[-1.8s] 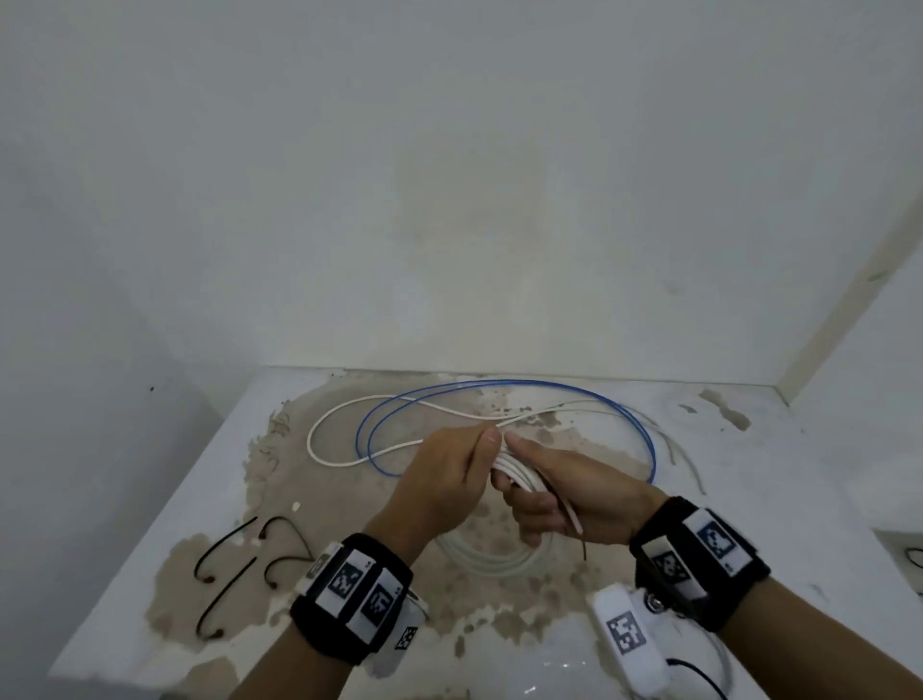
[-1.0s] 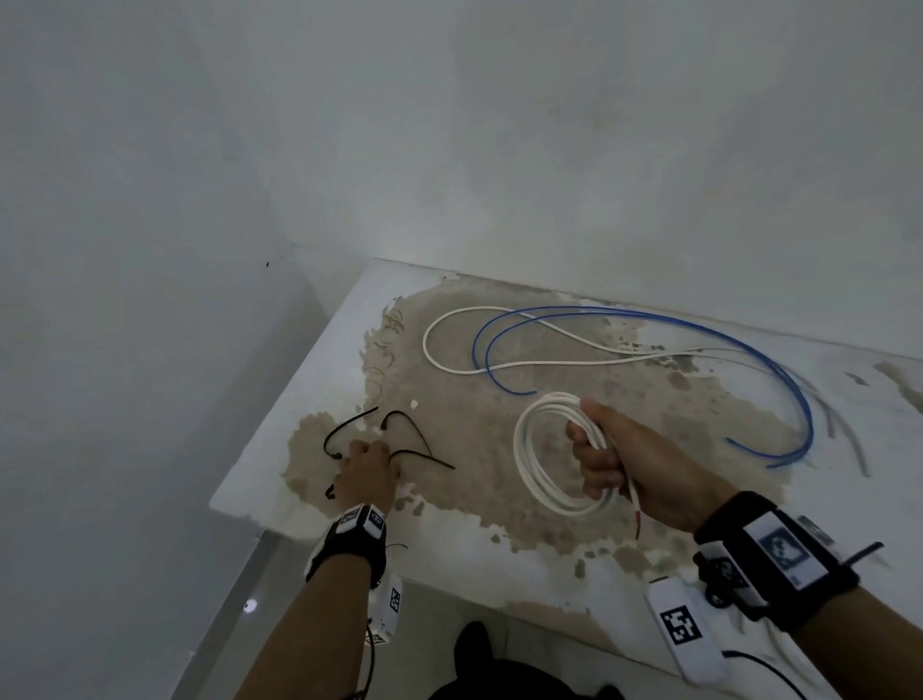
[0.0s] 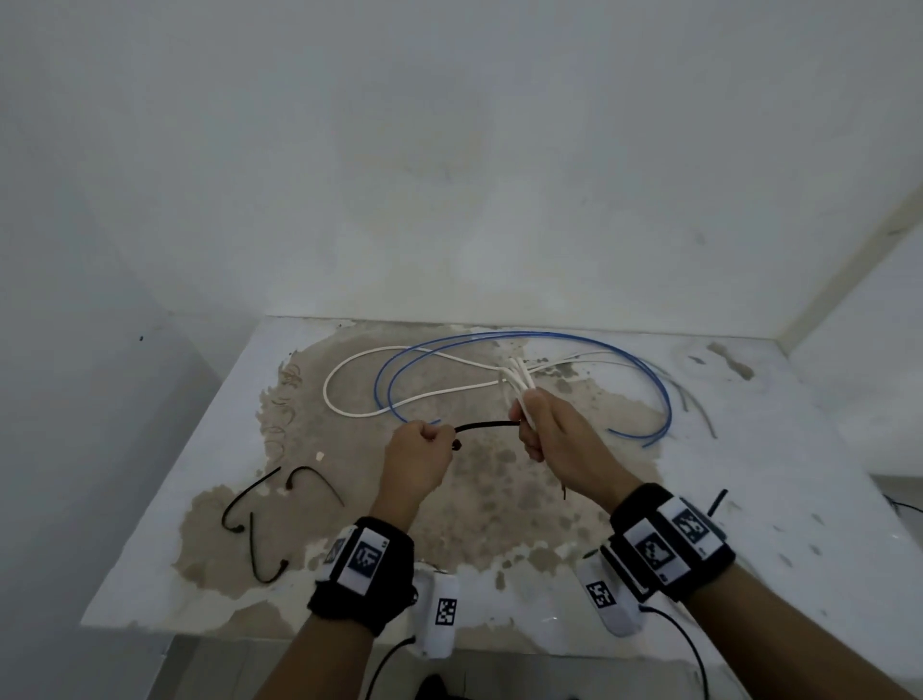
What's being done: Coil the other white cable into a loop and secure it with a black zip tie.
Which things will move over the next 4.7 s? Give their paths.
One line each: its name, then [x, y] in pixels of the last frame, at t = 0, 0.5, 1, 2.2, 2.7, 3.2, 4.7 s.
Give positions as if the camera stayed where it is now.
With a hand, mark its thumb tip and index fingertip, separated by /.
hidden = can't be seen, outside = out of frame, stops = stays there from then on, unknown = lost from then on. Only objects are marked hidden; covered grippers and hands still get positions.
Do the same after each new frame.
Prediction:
coiled white cable: [522, 393] [560, 393] [575, 406] [596, 412] [609, 413] [607, 401] [609, 431]
black zip tie: [483, 426] [553, 403] [573, 385] [624, 391] [623, 386] [588, 359] [603, 389]
left hand: [446, 429]/[446, 452] [530, 425]/[537, 435] [567, 397]/[567, 394] [617, 435]/[619, 419] [619, 409]/[620, 398] [591, 351]/[591, 344] [607, 362]/[620, 358]
right hand: [529, 389]/[516, 423] [562, 405]/[556, 434] [587, 382]/[575, 387] [643, 366]/[631, 348] [649, 364]/[637, 345] [624, 355]/[613, 336] [626, 368]/[605, 362]

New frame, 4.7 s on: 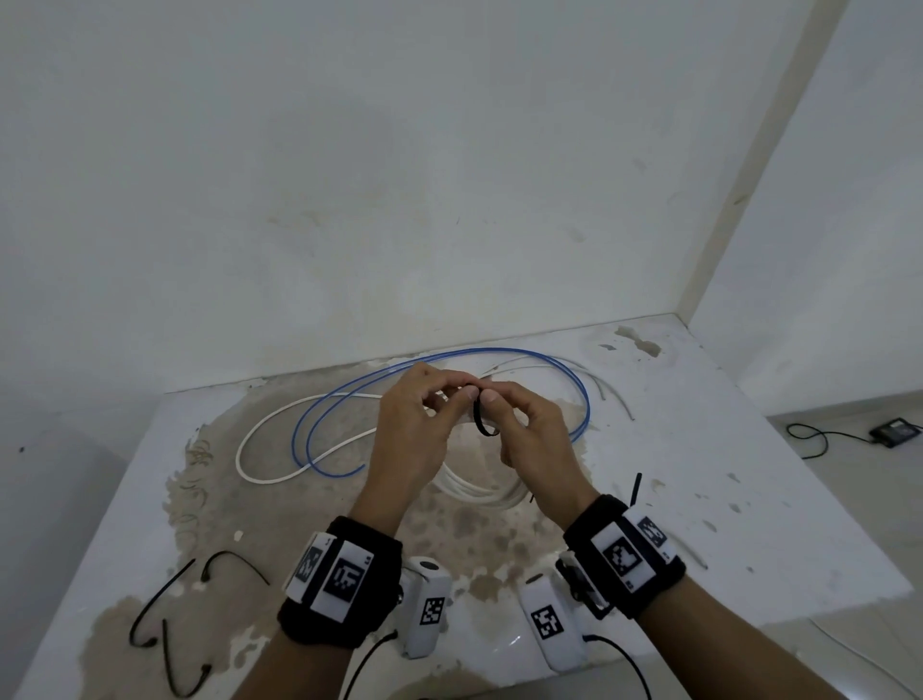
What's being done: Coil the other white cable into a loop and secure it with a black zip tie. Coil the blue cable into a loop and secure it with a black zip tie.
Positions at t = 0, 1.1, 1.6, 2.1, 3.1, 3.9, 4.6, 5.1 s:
coiled white cable: [480, 459] [498, 468] [541, 498] [543, 578] stops
black zip tie: [480, 413] [497, 404] [540, 425] [531, 502] [532, 517] stops
blue cable: [450, 354] [450, 354] [450, 354] [450, 354] [450, 354] [459, 349] [477, 408] [397, 474]
left hand: [469, 389]/[480, 383] [489, 364]/[496, 362] [535, 392]/[541, 380] [514, 532]/[522, 521] [536, 617]/[516, 535] [535, 594]/[521, 549] [471, 329]/[499, 340] [361, 303]/[392, 301]
right hand: [491, 389]/[474, 387] [510, 404]/[491, 405] [548, 431]/[529, 436] [558, 524]/[545, 531] [592, 436]/[578, 422] [583, 322]/[582, 322] [491, 334]/[482, 354] [393, 474]/[385, 483]

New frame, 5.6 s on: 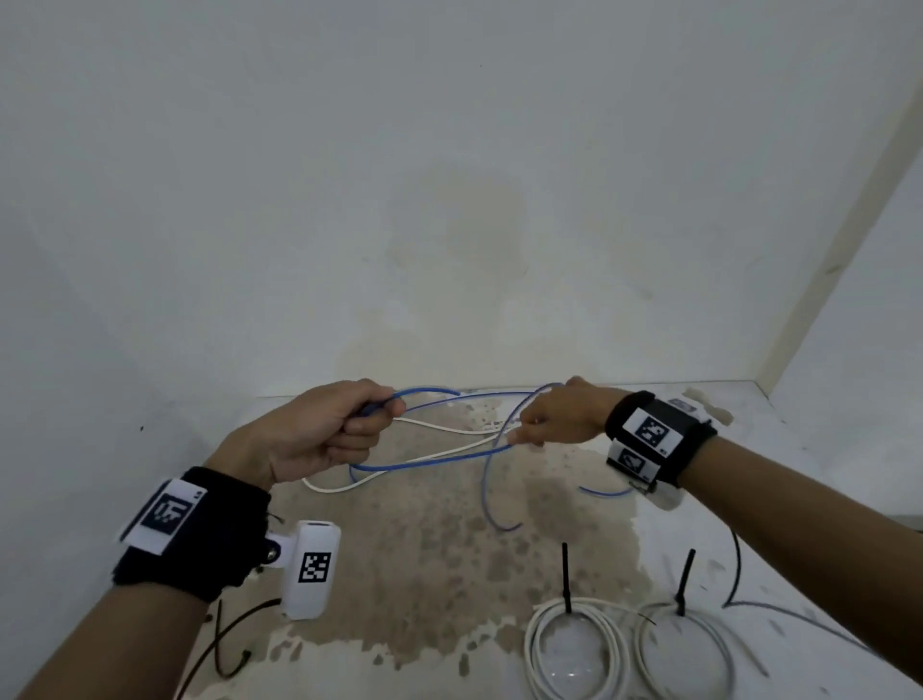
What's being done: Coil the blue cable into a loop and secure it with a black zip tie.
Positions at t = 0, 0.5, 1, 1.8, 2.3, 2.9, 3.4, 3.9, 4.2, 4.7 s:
blue cable: [461, 456] [488, 377] [481, 392] [485, 419] [466, 496] [469, 437] [470, 431] [445, 426] [473, 454] [472, 422]
left hand: [388, 387]/[395, 413] [444, 380]/[475, 384] [449, 331]/[476, 323] [452, 363]/[470, 369] [447, 422]/[456, 463] [459, 405]/[487, 420] [471, 400]/[496, 402] [437, 375]/[460, 392] [473, 393]/[490, 420] [440, 374]/[445, 403]
right hand: [503, 439]/[543, 450] [470, 374]/[488, 373] [496, 404]/[465, 435] [514, 476]/[515, 500] [571, 470]/[597, 450] [523, 416]/[508, 421] [505, 447]/[496, 437] [513, 524]/[484, 531] [542, 407]/[544, 448] [490, 486]/[472, 498]

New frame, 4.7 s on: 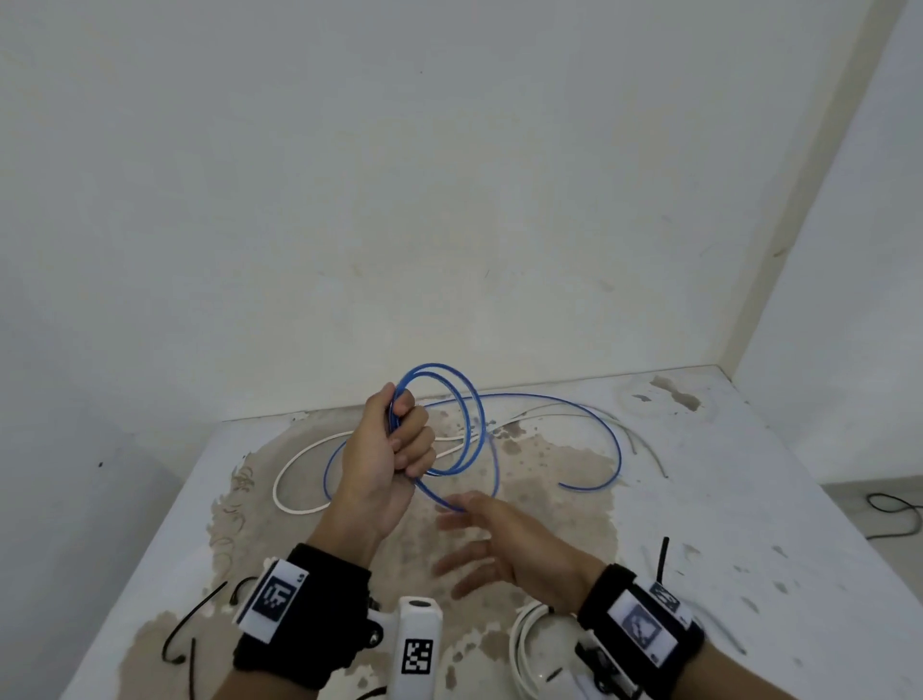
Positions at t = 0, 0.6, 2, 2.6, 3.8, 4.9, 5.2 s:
blue cable: [440, 430] [463, 462] [396, 487] [321, 554] [388, 546] [468, 478] [470, 479]
black zip tie: [192, 668] [192, 668] [192, 668] [192, 668] [268, 568] [448, 492] [455, 486]
left hand: [396, 387]/[401, 417] [423, 417]/[437, 431] [343, 461]/[371, 447] [268, 555]/[290, 551] [278, 579]/[281, 583] [428, 501]/[422, 516] [427, 492]/[413, 509]
right hand: [456, 496]/[440, 510] [505, 418]/[483, 404] [427, 432]/[412, 463] [336, 498]/[336, 531] [413, 500]/[401, 532] [451, 489]/[481, 494] [486, 452]/[485, 489]

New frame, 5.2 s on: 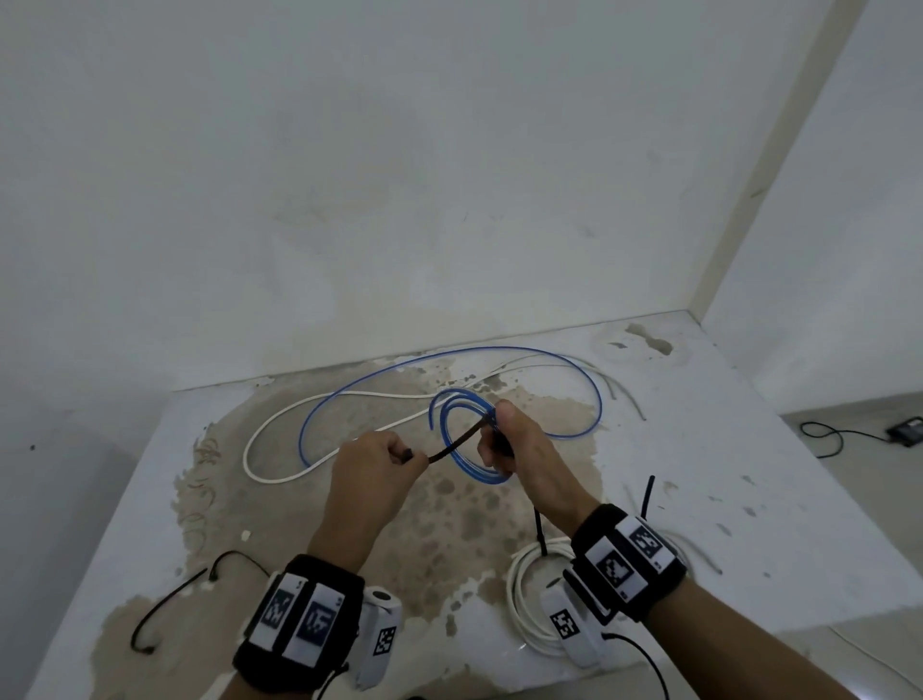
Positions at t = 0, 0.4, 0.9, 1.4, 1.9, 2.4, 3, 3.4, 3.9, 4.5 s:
blue cable: [472, 434] [478, 432] [501, 427] [484, 431] [499, 462] [491, 444] [493, 437] [488, 425] [493, 434] [496, 441]
black zip tie: [454, 443] [463, 424] [461, 432] [449, 412] [472, 398] [473, 397] [482, 390] [485, 390] [499, 397] [501, 422]
left hand: [422, 451]/[409, 469] [445, 424]/[441, 433] [446, 429]/[456, 447] [474, 408]/[491, 416] [465, 408]/[478, 408] [461, 396]/[470, 386] [472, 388]/[481, 380] [479, 387]/[487, 384] [492, 388]/[495, 384] [490, 389]/[501, 386]
right hand: [489, 406]/[486, 443] [493, 403]/[493, 423] [530, 394]/[498, 417] [509, 396]/[503, 399] [518, 403]/[504, 387] [494, 399]/[477, 376] [496, 391]/[481, 371] [496, 392]/[486, 362] [512, 393]/[516, 378] [512, 394]/[489, 391]

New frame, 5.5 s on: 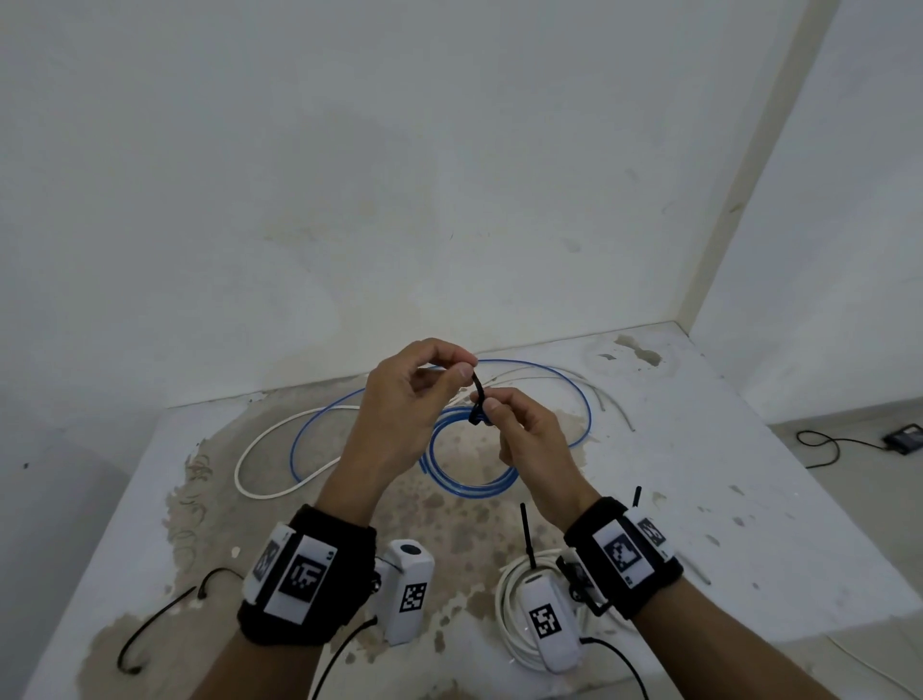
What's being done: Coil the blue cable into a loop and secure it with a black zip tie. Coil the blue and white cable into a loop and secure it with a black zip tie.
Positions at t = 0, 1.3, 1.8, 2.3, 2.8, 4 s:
blue cable: [469, 452] [487, 468] [514, 500] [639, 477] [727, 543] [717, 528]
black zip tie: [479, 401] [498, 409] [517, 420] [628, 406] [704, 480] [714, 487]
thin blue cable: [483, 361] [483, 361] [483, 361] [483, 361] [483, 361] [451, 362]
left hand: [461, 366]/[472, 364] [489, 393]/[501, 377] [498, 405]/[513, 395] [589, 449]/[603, 459] [575, 508]/[580, 519] [556, 394]/[558, 417]
right hand: [494, 398]/[475, 399] [511, 402]/[490, 413] [529, 432]/[506, 442] [673, 456]/[649, 436] [759, 522]/[736, 521] [682, 418]/[680, 393]

